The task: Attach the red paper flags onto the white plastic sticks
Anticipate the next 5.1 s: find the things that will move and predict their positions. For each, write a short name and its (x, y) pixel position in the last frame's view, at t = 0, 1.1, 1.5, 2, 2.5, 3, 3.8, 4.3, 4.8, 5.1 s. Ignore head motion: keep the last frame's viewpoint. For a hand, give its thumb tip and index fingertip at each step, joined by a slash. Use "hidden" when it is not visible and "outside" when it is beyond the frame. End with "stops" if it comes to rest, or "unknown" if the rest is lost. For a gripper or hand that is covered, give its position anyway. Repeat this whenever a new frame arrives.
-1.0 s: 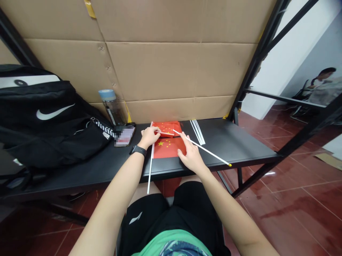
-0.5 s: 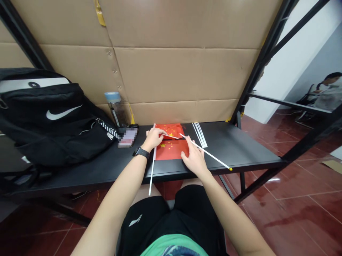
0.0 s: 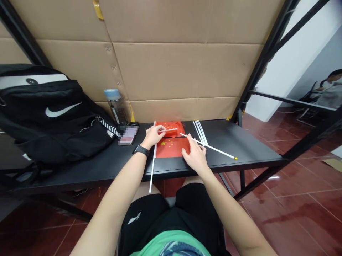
white plastic stick with yellow tip: (209, 146) (207, 146) (207, 145) (208, 146) (207, 145) (208, 144) (206, 144) (207, 144) (206, 145) (199, 137)
left hand: (165, 133)/(166, 132) (159, 134)/(162, 135) (164, 131)/(165, 132) (164, 130)/(169, 129) (167, 131)/(169, 134) (170, 135)/(170, 138) (172, 136)/(172, 137) (173, 139)/(173, 139) stops
right hand: (185, 150)/(186, 135) (184, 150)/(184, 134) (184, 151)/(183, 134) (184, 151)/(184, 134) (184, 150)/(183, 133) (185, 149)/(183, 134) (183, 150)/(180, 137) (185, 149)/(181, 140) (185, 149)/(180, 141) (186, 149)/(188, 133)

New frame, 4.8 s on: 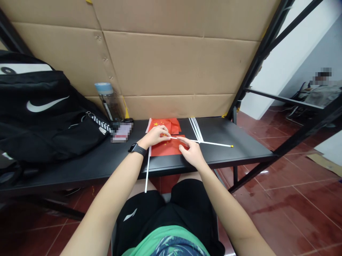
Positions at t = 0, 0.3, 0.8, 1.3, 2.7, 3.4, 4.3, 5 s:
white plastic stick with yellow tip: (201, 142) (195, 133) (184, 137) (174, 136) (169, 128) (165, 127) (161, 121) (161, 118)
red paper flag: (169, 130) (169, 130) (170, 130) (170, 130) (170, 128) (171, 128) (169, 128) (167, 123)
left hand: (171, 138)/(171, 139) (171, 137)/(170, 138) (171, 137)/(171, 137) (170, 135)/(170, 136) (160, 124)/(165, 119) (159, 130)/(168, 125) (157, 127)/(164, 120) unknown
right hand: (181, 146)/(176, 138) (181, 146)/(184, 130) (181, 147)/(185, 130) (182, 148)/(186, 131) (183, 142)/(179, 133) (179, 145)/(172, 136) (178, 147)/(173, 139) (180, 148)/(175, 137)

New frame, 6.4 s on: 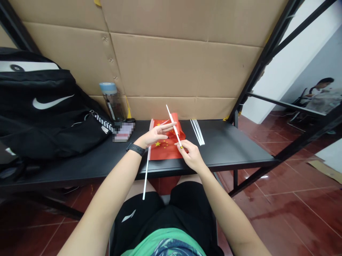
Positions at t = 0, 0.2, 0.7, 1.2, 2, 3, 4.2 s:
white plastic stick with yellow tip: (174, 127) (174, 126) (173, 123) (171, 122) (167, 128) (171, 106) (150, 163)
red paper flag: (178, 129) (180, 130) (180, 131) (178, 138) (176, 142) (200, 112) (169, 148)
left hand: (169, 139)/(177, 124) (170, 139)/(177, 124) (170, 143)/(179, 129) (170, 144)/(179, 134) (169, 131)/(170, 126) (174, 111)/(171, 113) (154, 149)/(157, 147)
right hand: (178, 147)/(174, 147) (178, 148)/(176, 147) (179, 145)/(181, 152) (180, 144)/(188, 147) (182, 143)/(182, 142) (183, 145)/(185, 131) (178, 152)/(175, 151)

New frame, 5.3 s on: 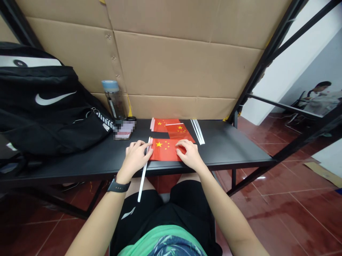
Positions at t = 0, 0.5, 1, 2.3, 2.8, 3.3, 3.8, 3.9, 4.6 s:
white plastic stick with yellow tip: (144, 171) (144, 171) (144, 171) (144, 172) (149, 179) (132, 186) (128, 181) (132, 177) (142, 169)
red paper flag: (166, 150) (166, 149) (166, 149) (166, 150) (168, 153) (164, 162) (159, 156) stops
red flag on white stick: (161, 151) (161, 151) (161, 151) (161, 152) (163, 155) (159, 163) (155, 157) (157, 156) (157, 155)
red paper flag: (180, 133) (180, 133) (180, 133) (180, 133) (180, 133) (180, 133) (175, 135) (174, 134) (169, 147)
left hand: (152, 149)/(152, 144) (151, 150)/(152, 146) (151, 150)/(152, 146) (151, 150)/(152, 148) (151, 151)/(153, 153) (144, 157)/(144, 158) (140, 153)/(141, 154) (142, 153)/(143, 152) (149, 150)/(149, 147)
right hand: (178, 150)/(176, 148) (178, 146)/(181, 141) (179, 145)/(185, 143) (179, 145)/(183, 142) (178, 145)/(181, 140) (178, 144)/(178, 143) (177, 146)/(178, 140) (178, 144)/(179, 137) (187, 146)/(185, 149)

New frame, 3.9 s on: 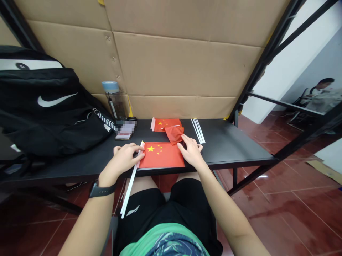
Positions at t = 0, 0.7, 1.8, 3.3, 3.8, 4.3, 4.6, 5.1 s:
white plastic stick with yellow tip: (133, 177) (143, 169) (140, 167) (139, 158) (139, 157) (143, 158) stops
red paper flag: (162, 155) (161, 154) (156, 149) (165, 142) stops
red flag on white stick: (158, 156) (158, 155) (154, 150) (161, 142) stops
red paper flag: (175, 134) (168, 146) (174, 149) (189, 164) (188, 162) (188, 161) (188, 161) (198, 165)
left hand: (143, 153)/(144, 152) (150, 150)/(150, 147) (148, 148)/(150, 146) (150, 143)/(148, 141) (150, 143)/(148, 138) (163, 149)/(158, 151) (163, 149)/(159, 153) (173, 142)/(172, 142)
right hand: (179, 143)/(179, 137) (188, 145)/(186, 149) (179, 158)/(176, 155) (186, 178)/(177, 166) unknown

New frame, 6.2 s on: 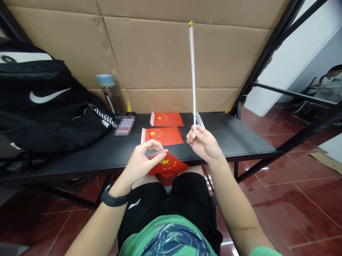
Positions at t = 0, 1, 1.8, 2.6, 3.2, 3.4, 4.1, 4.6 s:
red paper flag: (169, 164) (170, 169) (170, 170) (170, 171) (167, 173) (168, 173) (166, 180) (173, 178)
white plastic stick with yellow tip: (193, 80) (211, 128) (209, 129) (213, 131) (210, 134) (202, 134) (175, 152) (153, 189)
left hand: (166, 153)/(162, 153) (171, 156)/(167, 155) (171, 156)/(168, 156) (171, 155)/(169, 154) (171, 154)/(170, 154) (169, 153)/(168, 153) (172, 157)/(170, 154) (174, 157)/(168, 141)
right hand: (196, 130)/(192, 129) (176, 153)/(177, 149) (173, 151)/(174, 150) (173, 152)/(175, 152) (176, 144)/(174, 147) (203, 125)/(189, 132) (205, 125)/(212, 116) (182, 144)/(174, 143)

